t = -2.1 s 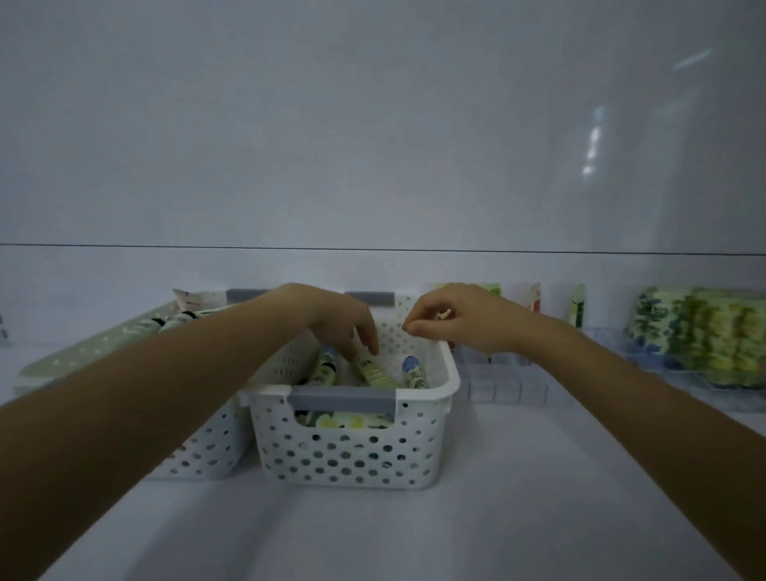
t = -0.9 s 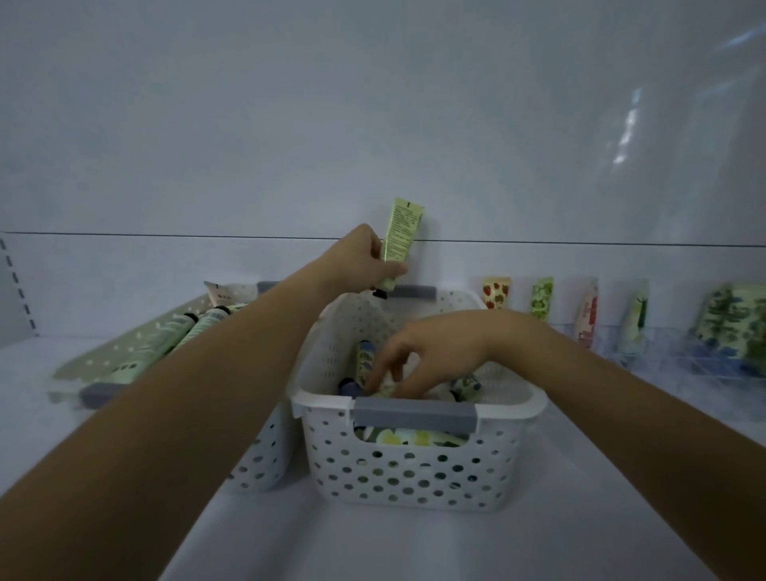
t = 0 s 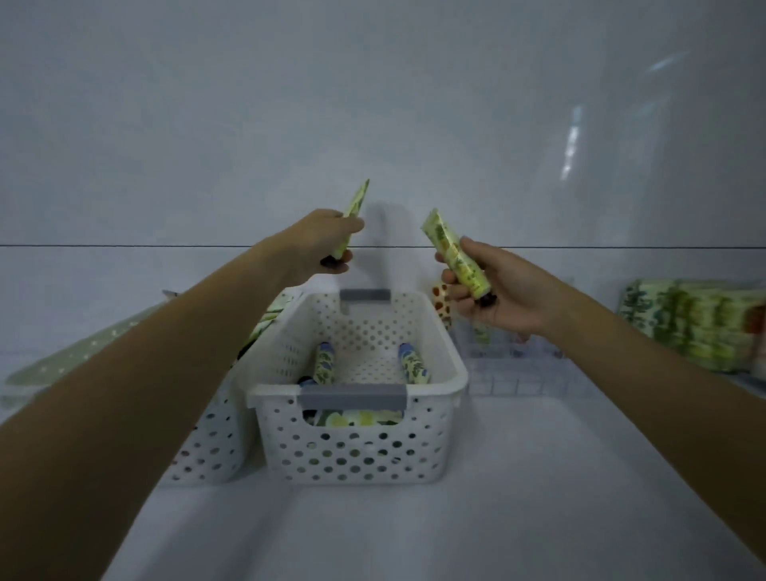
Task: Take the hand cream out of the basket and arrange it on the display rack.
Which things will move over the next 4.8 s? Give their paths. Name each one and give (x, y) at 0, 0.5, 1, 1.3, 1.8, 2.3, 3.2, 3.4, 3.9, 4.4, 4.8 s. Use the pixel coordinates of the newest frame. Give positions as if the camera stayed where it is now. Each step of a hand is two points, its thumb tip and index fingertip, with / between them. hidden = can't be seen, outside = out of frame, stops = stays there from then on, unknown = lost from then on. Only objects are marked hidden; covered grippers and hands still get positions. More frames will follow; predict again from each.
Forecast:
yellow-green patterned hand cream tube: (349, 222) (527, 246) (686, 305) (679, 331) (689, 338) outside outside outside stops
yellow-green patterned hand cream tube: (458, 258) (609, 288) (756, 290) (720, 320) (750, 348) (731, 341) stops
left hand: (360, 220)/(357, 230) (511, 235)/(516, 246) (665, 290)/(637, 272) (662, 321)/(632, 306) (671, 321)/(644, 314) (696, 346)/(694, 344) (674, 377)/(657, 356) (670, 366)/(653, 347) (582, 253)/(565, 241) (361, 301)/(362, 282) (352, 367)/(342, 343)
right hand: (454, 240)/(435, 261) (609, 272)/(590, 285) outside/(752, 272) (736, 313)/(725, 295) outside outside outside outside (664, 317)/(628, 284) (420, 298)/(401, 278) (399, 323)/(386, 322)

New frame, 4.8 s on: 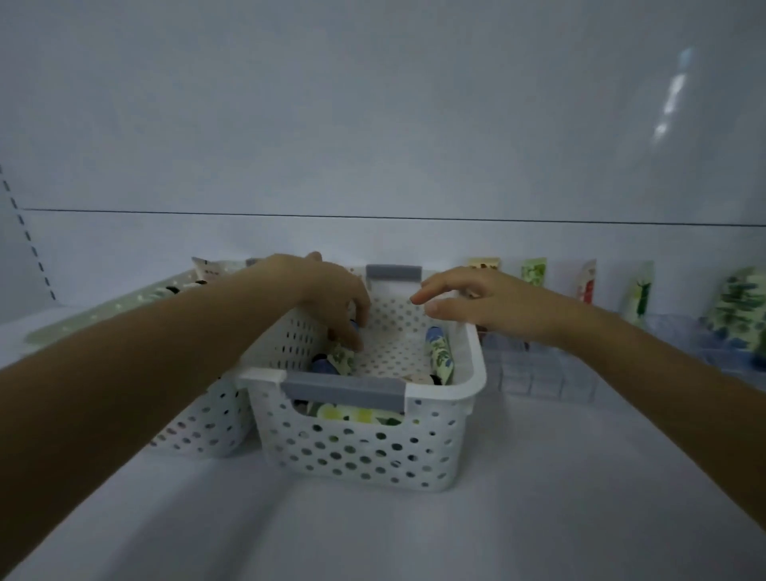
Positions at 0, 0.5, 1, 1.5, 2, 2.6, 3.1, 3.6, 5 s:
blueberry-print hand cream tube: (342, 356) (375, 321) (358, 273) (350, 253) (486, 227) outside outside (740, 350) outside
blueberry-print hand cream tube: (439, 356) (439, 356) (422, 330) (404, 304) (568, 243) outside outside outside outside
left hand: (369, 348)/(364, 322) (367, 302)/(381, 270) (363, 243)/(352, 234) (352, 216)/(346, 211) (503, 173)/(491, 176) outside outside (727, 296)/(737, 311) outside
right hand: (418, 305)/(404, 304) (418, 320)/(404, 315) (404, 365)/(420, 346) (398, 275)/(394, 256) (570, 184)/(572, 184) outside outside outside outside

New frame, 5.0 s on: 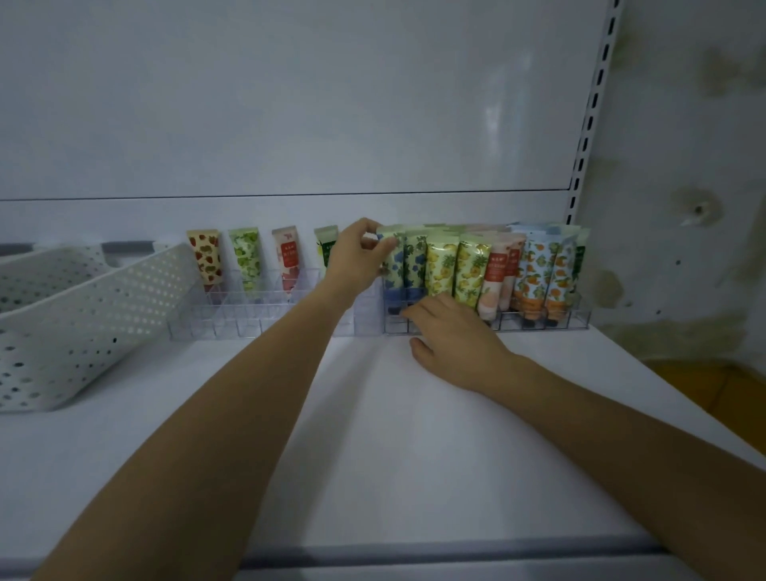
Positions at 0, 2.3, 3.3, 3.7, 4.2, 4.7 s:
blueberry-print hand cream tube: hidden (42, 321) (36, 191) (104, 196) (320, 220) (378, 247)
pink hand cream tube with red label: hidden (58, 339) (98, 199) (207, 216) (400, 228) (524, 229)
left hand: (395, 237)/(388, 238) (28, 332)/(90, 325) (74, 195)/(97, 212) (168, 211)/(143, 220) (348, 232)/(339, 241) (387, 244)/(395, 250)
right hand: (419, 348)/(414, 331) (59, 344)/(64, 337) (112, 207)/(95, 193) (195, 200)/(195, 213) (402, 222)/(395, 208) (528, 224)/(532, 199)

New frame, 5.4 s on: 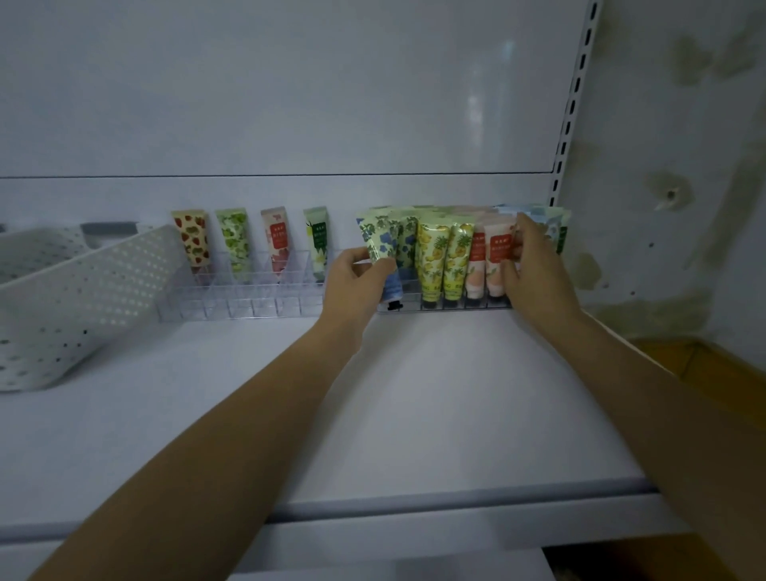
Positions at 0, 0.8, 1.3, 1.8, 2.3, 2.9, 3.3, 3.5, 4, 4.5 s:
blueberry-print hand cream tube: (383, 258) (411, 238) (409, 251) (394, 231) hidden hidden hidden hidden hidden hidden
blueberry-print hand cream tube: hidden hidden hidden hidden hidden hidden (9, 252) (2, 231) outside (50, 147)
blueberry-print hand cream tube: outside outside outside outside outside outside outside outside outside (126, 166)
left hand: (391, 256)/(381, 250) (418, 227)/(398, 212) (395, 222)/(400, 202) (275, 176)/(283, 144) (56, 202)/(78, 198) (50, 326)/(83, 327) (63, 248)/(51, 242) (55, 225)/(43, 226) (29, 173)/(17, 147) (98, 117)/(91, 102)
right hand: (504, 257)/(512, 214) (414, 321)/(400, 316) (414, 322)/(404, 318) (355, 288)/(344, 284) (82, 219)/(76, 208) (34, 286)/(34, 288) (6, 314)/(36, 318) (15, 342)/(38, 339) outside/(6, 228) (115, 146)/(141, 129)

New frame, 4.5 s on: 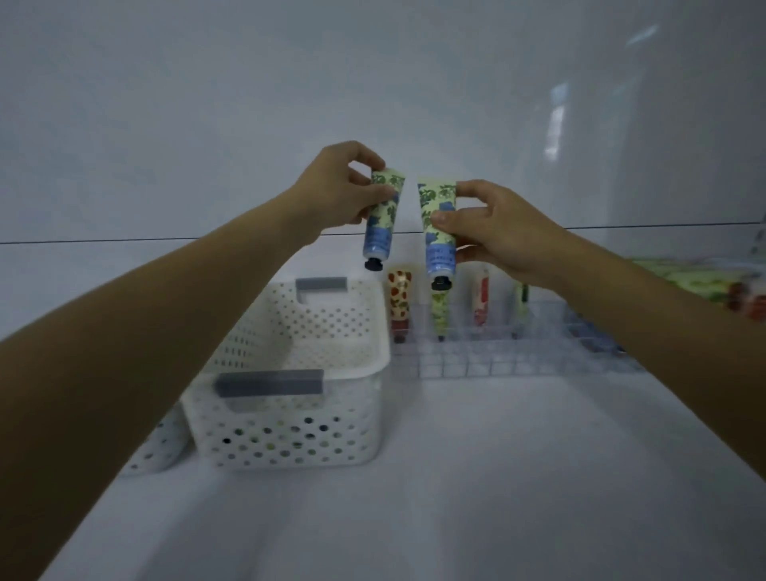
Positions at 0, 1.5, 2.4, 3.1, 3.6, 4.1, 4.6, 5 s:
blueberry-print hand cream tube: (382, 218) (571, 345) (676, 297) (653, 317) stops
blueberry-print hand cream tube: (439, 234) (648, 320) (622, 319) stops
left hand: (395, 187)/(385, 172) (585, 311)/(561, 299) (589, 358)/(572, 335) (583, 344)/(569, 323) (405, 245)/(400, 235) (287, 281)/(296, 267) (304, 292)/(313, 278) (303, 296)/(312, 281)
right hand: (428, 214)/(430, 196) (653, 308)/(648, 270) (676, 308)/(707, 243) (664, 315)/(664, 271) (472, 306)/(440, 283) (297, 347)/(287, 339) (292, 388)/(304, 379) (301, 391)/(304, 372)

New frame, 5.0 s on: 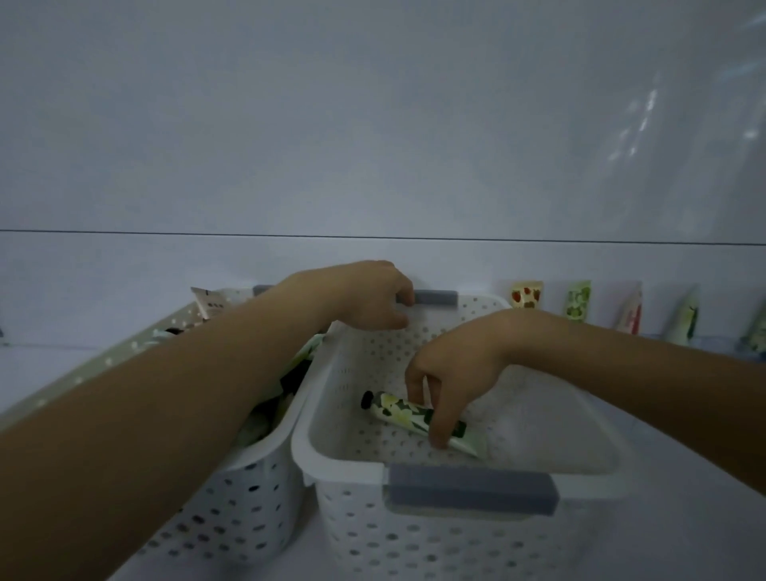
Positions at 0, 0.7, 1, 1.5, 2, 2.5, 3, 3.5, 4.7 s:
green-label floral hand cream tube: (423, 422) (573, 253) outside outside outside outside outside outside hidden
left hand: (412, 314)/(415, 295) (527, 287)/(529, 288) (765, 284)/(725, 284) outside outside outside outside outside (255, 320)/(267, 314)
right hand: (419, 442)/(410, 409) (571, 230)/(563, 189) outside/(760, 162) outside outside outside outside outside (294, 362)/(276, 353)

